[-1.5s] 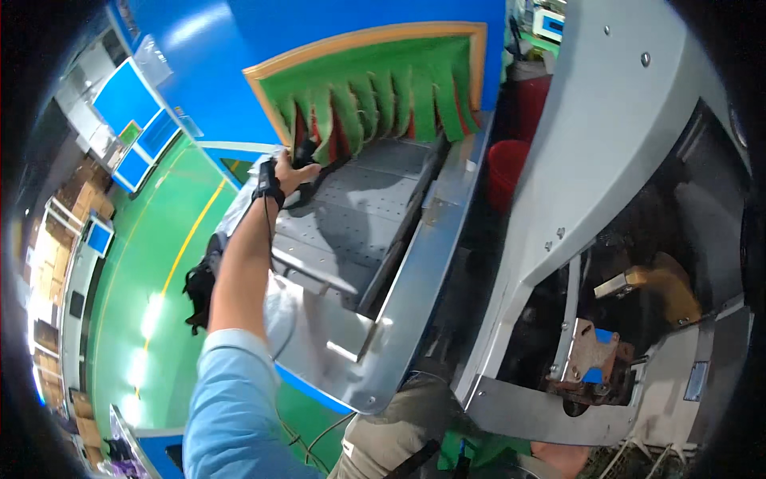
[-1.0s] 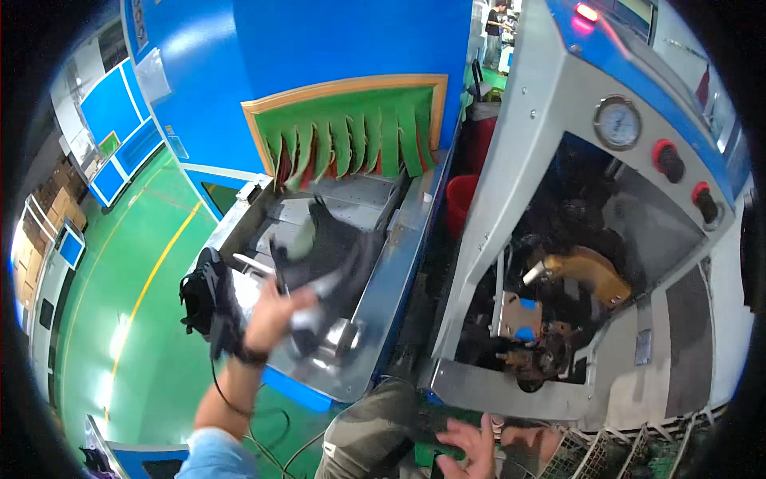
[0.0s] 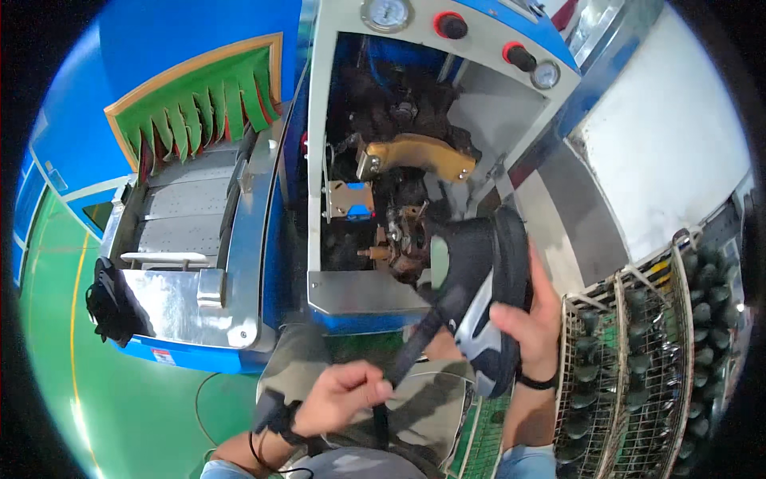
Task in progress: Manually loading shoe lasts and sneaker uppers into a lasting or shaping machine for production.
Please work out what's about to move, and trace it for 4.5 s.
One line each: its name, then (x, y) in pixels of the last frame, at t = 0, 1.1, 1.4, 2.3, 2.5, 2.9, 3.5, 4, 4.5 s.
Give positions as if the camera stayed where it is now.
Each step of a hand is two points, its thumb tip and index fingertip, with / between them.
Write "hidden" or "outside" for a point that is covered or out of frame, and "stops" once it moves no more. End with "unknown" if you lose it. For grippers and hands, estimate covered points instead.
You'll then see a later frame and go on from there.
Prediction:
black sneaker with white stripes: (485, 293) (459, 198) (498, 280) (392, 389) (385, 389) (408, 381) (263, 364) (108, 287) hidden
black sneaker with white stripes: (110, 302) (110, 302) (110, 302) (110, 302) (110, 302) (110, 302) (110, 302) (130, 309) hidden
green shoe last: (438, 261) (439, 211) (438, 200) (534, 357) outside hidden hidden hidden hidden
left hand: (390, 391)/(382, 400) (419, 326)/(423, 337) (421, 353)/(427, 340) (361, 387)/(360, 376) (353, 382)/(352, 375) (369, 400)/(370, 377) (201, 381)/(201, 362) (119, 316)/(111, 324) unknown
right hand: (499, 311)/(515, 239) (449, 176)/(467, 122) (483, 307)/(529, 256) (509, 411)/(538, 377) outside outside (531, 467)/(544, 456) (463, 372)/(461, 359) (372, 385)/(363, 372)

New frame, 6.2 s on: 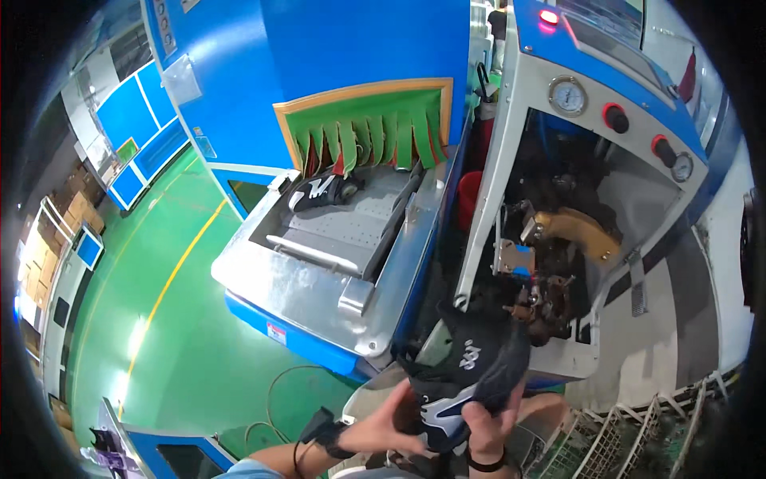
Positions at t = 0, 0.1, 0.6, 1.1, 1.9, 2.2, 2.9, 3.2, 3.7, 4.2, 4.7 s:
black sneaker with white stripes: (467, 374) (467, 393) (510, 422) (612, 326) (592, 285) (591, 287) (484, 441) (465, 453) (461, 417) (243, 269) (262, 258)
green shoe last: (433, 344) (428, 373) (503, 339) (585, 287) (582, 244) (581, 230) (575, 315) (606, 368) (670, 442) hidden hidden
left hand: (414, 440)/(408, 373) (449, 426)/(441, 383) (477, 435)/(461, 431) (481, 422)/(471, 420) (468, 435)/(461, 429) (467, 439)/(465, 430) (475, 430)/(469, 426) (447, 429)/(448, 422) (456, 412)/(456, 402) (212, 281)/(230, 278) (273, 236)/(265, 227)
right hand: (458, 415)/(510, 349) (461, 424)/(526, 368) (487, 452)/(540, 417) (614, 332)/(640, 268) (584, 261)/(612, 210) (568, 326)/(593, 267) (588, 309)/(565, 298) (604, 399)/(602, 371) (661, 453)/(669, 434) (653, 435)/(652, 435) (545, 441)/(554, 421)

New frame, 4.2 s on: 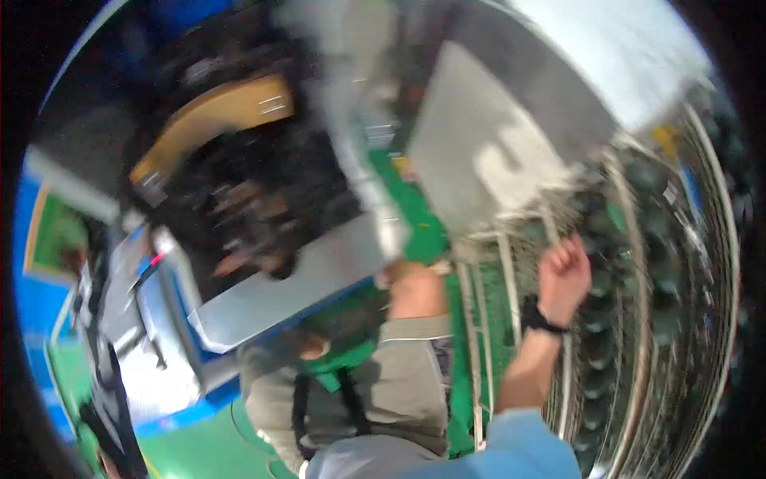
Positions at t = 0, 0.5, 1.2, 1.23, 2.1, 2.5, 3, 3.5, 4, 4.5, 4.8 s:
black sneaker with white stripes: (110, 413) (111, 387) stops
black sneaker with white stripes: (95, 281) (95, 281) (109, 302) (113, 311) (399, 429) (287, 300) (254, 185) (265, 170) (337, 427) (308, 420) (343, 408)
green shoe last: (95, 268) (95, 268) hidden hidden (314, 405) (180, 282) (213, 262) (244, 245) (271, 230) (264, 228) (470, 306)
left hand: (109, 449)/(111, 432) (96, 369)/(90, 366) (110, 332)/(124, 323) (114, 345)/(128, 331) (346, 430)/(342, 420) (293, 388)/(302, 390) (248, 305)/(265, 311) (290, 352)/(300, 343) (296, 400)/(346, 396) (310, 420)/(309, 399) (310, 407)/(315, 389)
right hand: (582, 243)/(580, 245) (434, 336)/(424, 311) (310, 359)/(303, 336) (294, 368)/(287, 341) (379, 379)/(359, 377) (259, 298)/(284, 108) (225, 167)/(227, 74) (215, 145)/(206, 43) (389, 438)/(390, 410) (235, 235)/(233, 230) (517, 341)/(470, 303)

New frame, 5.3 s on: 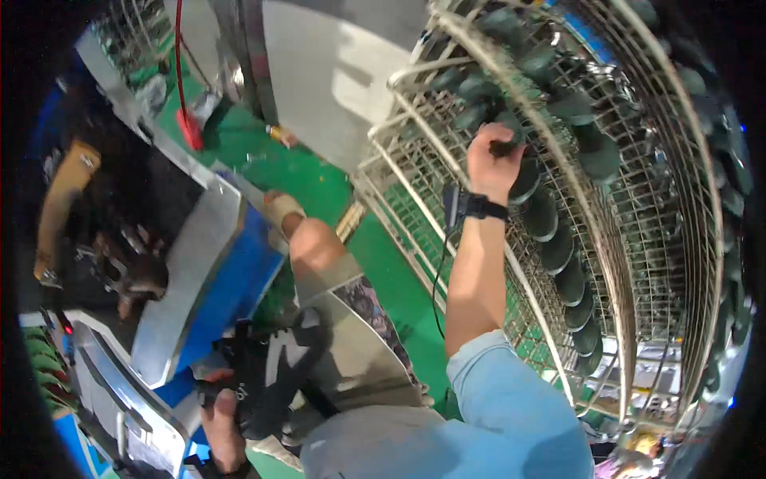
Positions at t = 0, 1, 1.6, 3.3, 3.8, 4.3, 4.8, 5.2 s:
black sneaker with white stripes: (266, 374) outside outside hidden hidden hidden hidden hidden
black sneaker with white stripes: (62, 324) (62, 324) (62, 324) (234, 367) (272, 299) (160, 171) (157, 154) (125, 184)
green shoe last: hidden hidden hidden (159, 432) (137, 367) (86, 332) (51, 297) (33, 272)
left hand: (227, 396)/(227, 374) outside outside (229, 404)/(219, 384) (183, 414)/(201, 400) (271, 382)/(272, 380) (260, 379)/(262, 375) (263, 392)/(261, 387)
right hand: (522, 138)/(507, 128) (312, 249)/(298, 236) (217, 383)/(211, 372) (234, 437)/(201, 374) (249, 328)/(203, 257) (76, 274)/(54, 203) (76, 243)/(46, 183) (108, 301)/(38, 268)

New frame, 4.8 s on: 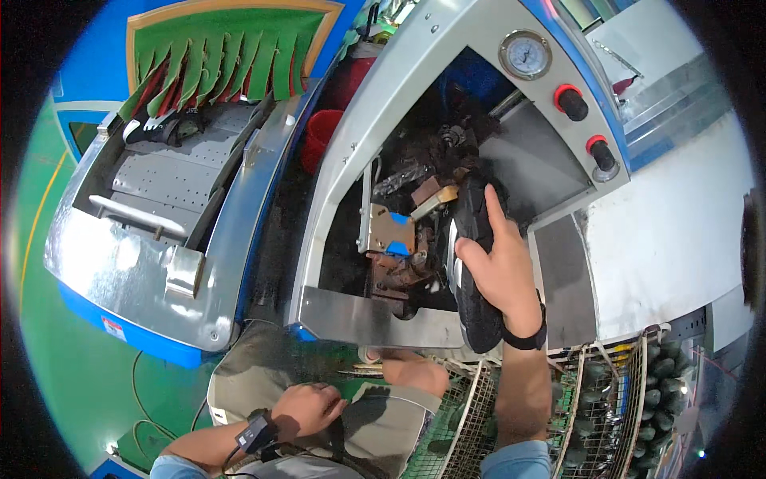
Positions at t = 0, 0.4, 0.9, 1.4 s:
black sneaker with white stripes: (479, 263) (500, 282) (403, 449) (383, 436)
green shoe last: (473, 252) (473, 206) (473, 206) (506, 356)
left hand: (345, 405)/(336, 401) (361, 419)/(350, 412) (376, 413)/(383, 419) (338, 442)/(332, 427)
right hand: (465, 245)/(495, 188) (463, 311)/(513, 257) (443, 455)/(463, 378) (504, 392)/(484, 361)

